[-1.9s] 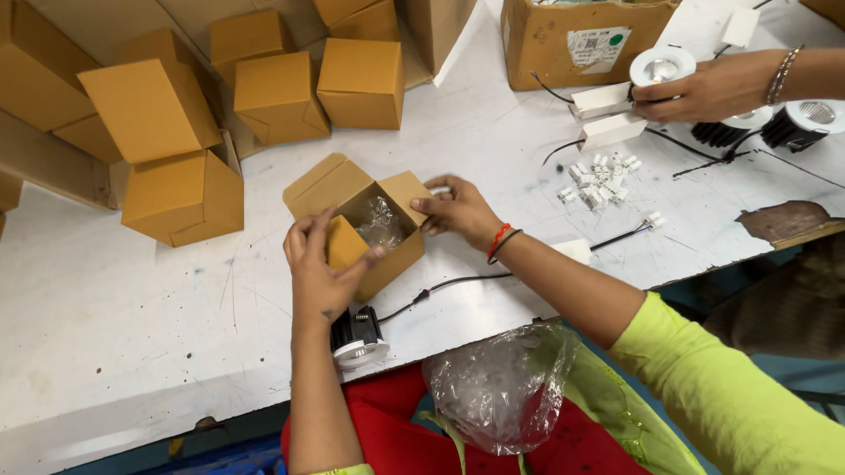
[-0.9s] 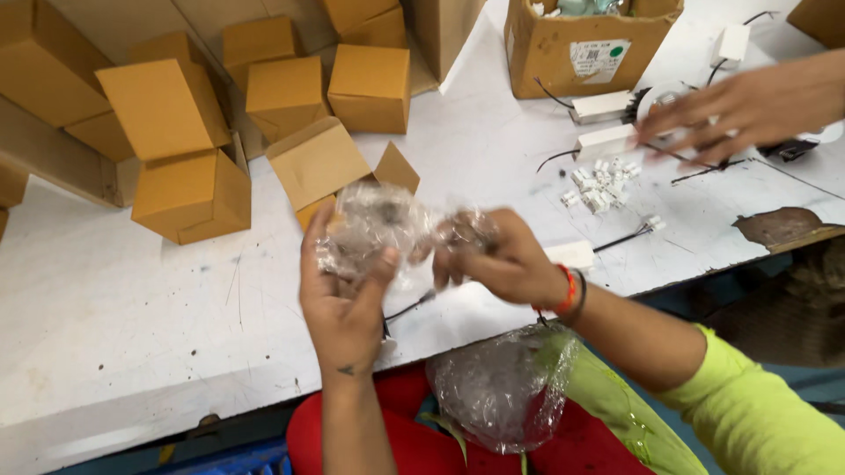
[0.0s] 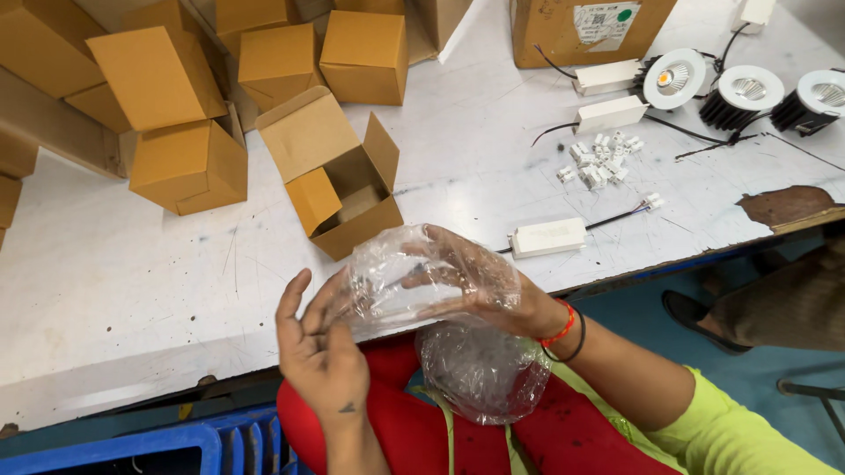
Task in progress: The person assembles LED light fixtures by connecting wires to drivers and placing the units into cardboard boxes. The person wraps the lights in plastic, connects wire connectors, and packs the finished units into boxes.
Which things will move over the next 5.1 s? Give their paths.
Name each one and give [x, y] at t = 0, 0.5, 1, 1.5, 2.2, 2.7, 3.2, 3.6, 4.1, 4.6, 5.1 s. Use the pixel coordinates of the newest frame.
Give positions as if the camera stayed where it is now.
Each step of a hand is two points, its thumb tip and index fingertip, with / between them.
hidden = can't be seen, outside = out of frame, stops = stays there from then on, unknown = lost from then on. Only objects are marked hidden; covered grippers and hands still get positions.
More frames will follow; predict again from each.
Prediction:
clear plastic bag: [422, 277] [289, 311] [269, 312] [300, 310] [335, 280] [385, 266] [381, 280] [421, 266] [421, 306] [400, 310] [445, 220]
black and white LED downlight: [342, 303] [342, 303] [343, 308] [408, 258] [402, 291] [405, 266] [397, 286] [405, 256] [390, 306] [382, 296] [440, 215]
white LED driver with cable: [548, 237] [548, 237] [548, 237] [572, 237] [573, 254] [559, 268] [549, 291] [548, 293] [548, 293] [548, 293] [555, 269]
left hand: [338, 324]/[303, 277] [211, 296]/[232, 302] [297, 289]/[266, 265] [305, 307]/[299, 274] [370, 290]/[362, 263] [442, 329]/[445, 289] [458, 339]/[458, 298] [513, 382]/[515, 350] [422, 313]/[366, 279] [385, 293]/[353, 283] [329, 204]/[264, 166]
right hand: [475, 296]/[430, 229] [541, 228]/[485, 176] [354, 348]/[328, 285] [437, 249]/[391, 243] [403, 322]/[408, 260] [427, 276]/[408, 260] [422, 307]/[410, 266] [448, 261]/[406, 252] [424, 287]/[405, 294] [405, 396]/[402, 248] [454, 262]/[424, 208]

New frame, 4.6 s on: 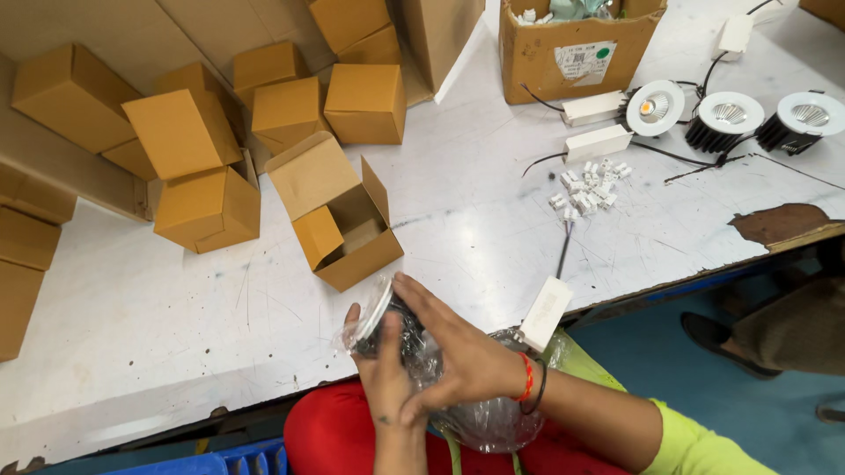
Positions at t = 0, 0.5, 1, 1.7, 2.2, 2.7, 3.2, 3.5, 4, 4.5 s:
small brown cardboard box: [347, 237] [342, 238] [383, 259] [378, 264] [374, 266] [401, 272] [393, 265] stops
clear plastic bag: [403, 336] [441, 250] [354, 206] [364, 240] [371, 264] stops
black and white LED downlight: [385, 323] [436, 244] [350, 205] [367, 271] [372, 265] stops
white LED driver with cable: [545, 313] [547, 293] [446, 297] [481, 276] [499, 265] [364, 235] [349, 210] [362, 234] [351, 247] [354, 237]
left hand: [389, 320]/[360, 312] [338, 238]/[278, 206] [328, 239]/[332, 230] [327, 259]/[340, 247] [338, 263]/[339, 245] [379, 260]/[371, 249] [361, 280]/[370, 270] [367, 282]/[351, 264] [364, 289]/[334, 224] [362, 275]/[336, 257]
right hand: [408, 421]/[402, 277] [452, 289]/[423, 239] [385, 227]/[362, 165] [390, 266]/[375, 267] [505, 289]/[487, 238] [368, 242]/[347, 217] [368, 223]/[340, 192] [394, 240]/[362, 225] [384, 240]/[364, 231] [392, 228]/[381, 217]

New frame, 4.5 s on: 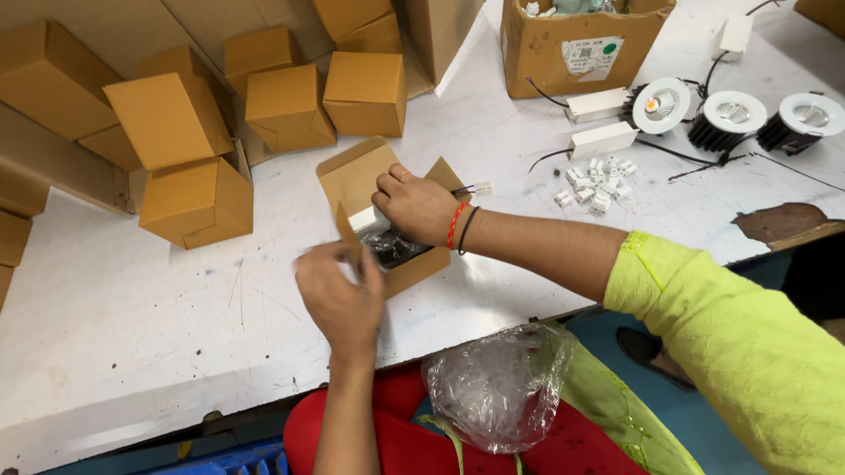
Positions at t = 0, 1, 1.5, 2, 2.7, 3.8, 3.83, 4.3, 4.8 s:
small brown cardboard box: [403, 251] [378, 256] [375, 257] [391, 261] [401, 286] [358, 270] [344, 272] [158, 335] [167, 341]
clear plastic bag: [389, 248] [381, 267] [373, 268] [385, 276] [413, 310] hidden hidden hidden hidden
black and white LED downlight: [389, 249] [381, 269] [373, 270] [384, 277] hidden hidden hidden hidden hidden
white LED driver with cable: [367, 219] [354, 229] [379, 234] [379, 234] hidden hidden hidden hidden hidden
small brown cardboard box: [364, 92] [364, 92] [364, 92] [364, 92] [364, 92] [364, 92] [364, 92] [354, 77] [392, 215]
left hand: [370, 260]/[344, 242] [379, 279]/[366, 276] [331, 285]/[314, 265] [358, 289]/[352, 255] [361, 270]/[352, 250] [381, 314]/[335, 277] [367, 312]/[318, 281] [204, 350]/[138, 353] [415, 224]/[376, 191]
right hand: [399, 212]/[388, 201] [386, 239]/[378, 221] [407, 225]/[384, 200] [403, 281]/[414, 279] [431, 255]/[420, 239] [408, 284]/[381, 262] [400, 278]/[376, 251] [370, 102]/[367, 28] [422, 292]/[441, 239]

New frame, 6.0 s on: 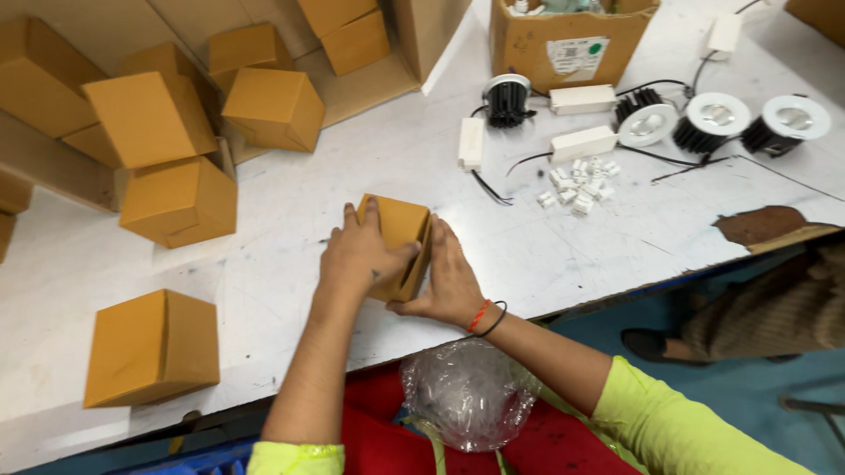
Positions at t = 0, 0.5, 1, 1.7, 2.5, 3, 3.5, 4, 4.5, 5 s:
small brown cardboard box: [395, 248] [394, 247] [384, 253] [370, 303] [231, 276] stops
black and white LED downlight: [786, 124] [786, 124] [786, 124] [786, 124] [786, 124] [696, 81] [576, 22] [356, 224] [310, 201] [310, 201]
white LED driver with cable: [582, 142] [582, 142] [582, 142] [582, 142] [563, 141] [517, 110] [451, 66] outside [460, 248] [420, 250]
left hand: [414, 253]/[366, 202] [381, 248]/[359, 207] [327, 242]/[330, 241] [324, 337]/[283, 292] [393, 333]/[344, 323] [426, 292]/[401, 266] [431, 262]/[402, 238] [403, 245]/[346, 215] [470, 283]/[486, 253] [464, 264]/[470, 249]
right hand: [393, 310]/[439, 214] [393, 309]/[444, 216] [390, 329]/[437, 225] [426, 262]/[424, 266] [565, 154]/[557, 124] unknown

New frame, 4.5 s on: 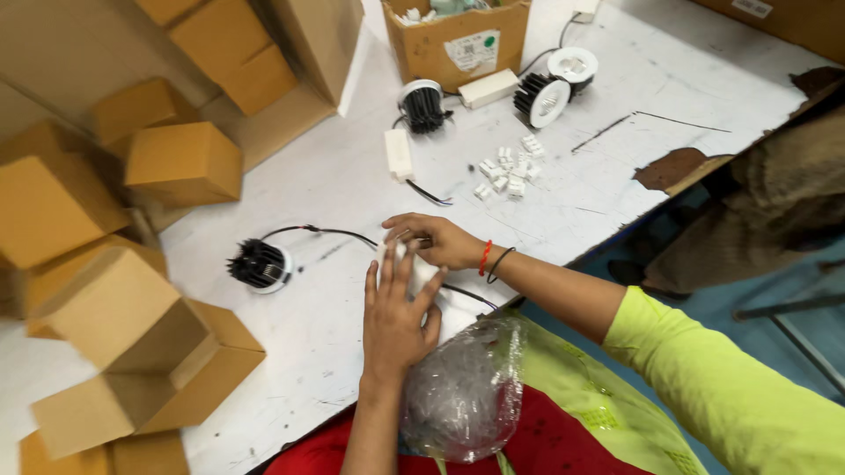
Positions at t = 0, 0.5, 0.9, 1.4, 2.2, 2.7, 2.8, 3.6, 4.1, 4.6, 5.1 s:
white LED driver with cable: [412, 268] [372, 282] [383, 279] [314, 289] [304, 290] [300, 289] [301, 288] [299, 300] [298, 308] [306, 298] [308, 298]
small white wire connector: hidden [523, 190] [490, 188] [369, 204] [371, 221] [377, 232] [379, 235] [389, 253] [381, 233] [379, 235] [380, 247]
left hand: [430, 302]/[438, 269] [419, 285]/[422, 268] [455, 303]/[450, 298] [391, 268]/[385, 266] [364, 247]/[367, 250] stops
right hand: [416, 253]/[390, 238] [505, 199]/[515, 177] [484, 193]/[490, 185] [374, 214]/[367, 198] [377, 217]/[367, 214] [375, 237]/[370, 242] [373, 236]/[372, 243] [374, 266]/[373, 271] [389, 232]/[373, 231] [384, 232]/[371, 228] [386, 235]/[378, 235]

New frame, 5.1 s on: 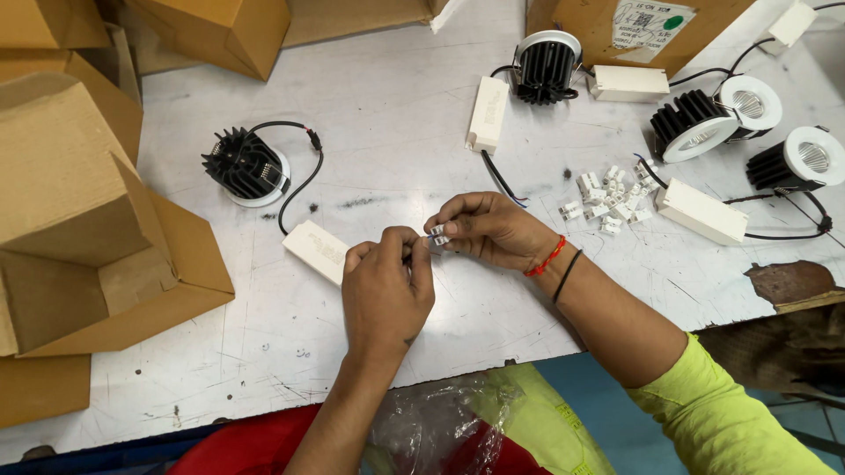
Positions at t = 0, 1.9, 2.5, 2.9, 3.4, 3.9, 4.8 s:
white LED driver with cable: [319, 252] hidden [332, 261] [330, 259] [330, 257] [335, 256] [243, 249]
small white wire connector: [438, 235] [449, 236] [443, 236] [443, 240] [442, 241] [441, 234] [368, 279]
right hand: [453, 224]/[442, 219] [448, 251]/[444, 240] [451, 243]/[435, 229] [452, 251]/[435, 233] [453, 244]/[434, 233] [451, 239]/[435, 225] [568, 128]/[566, 127]

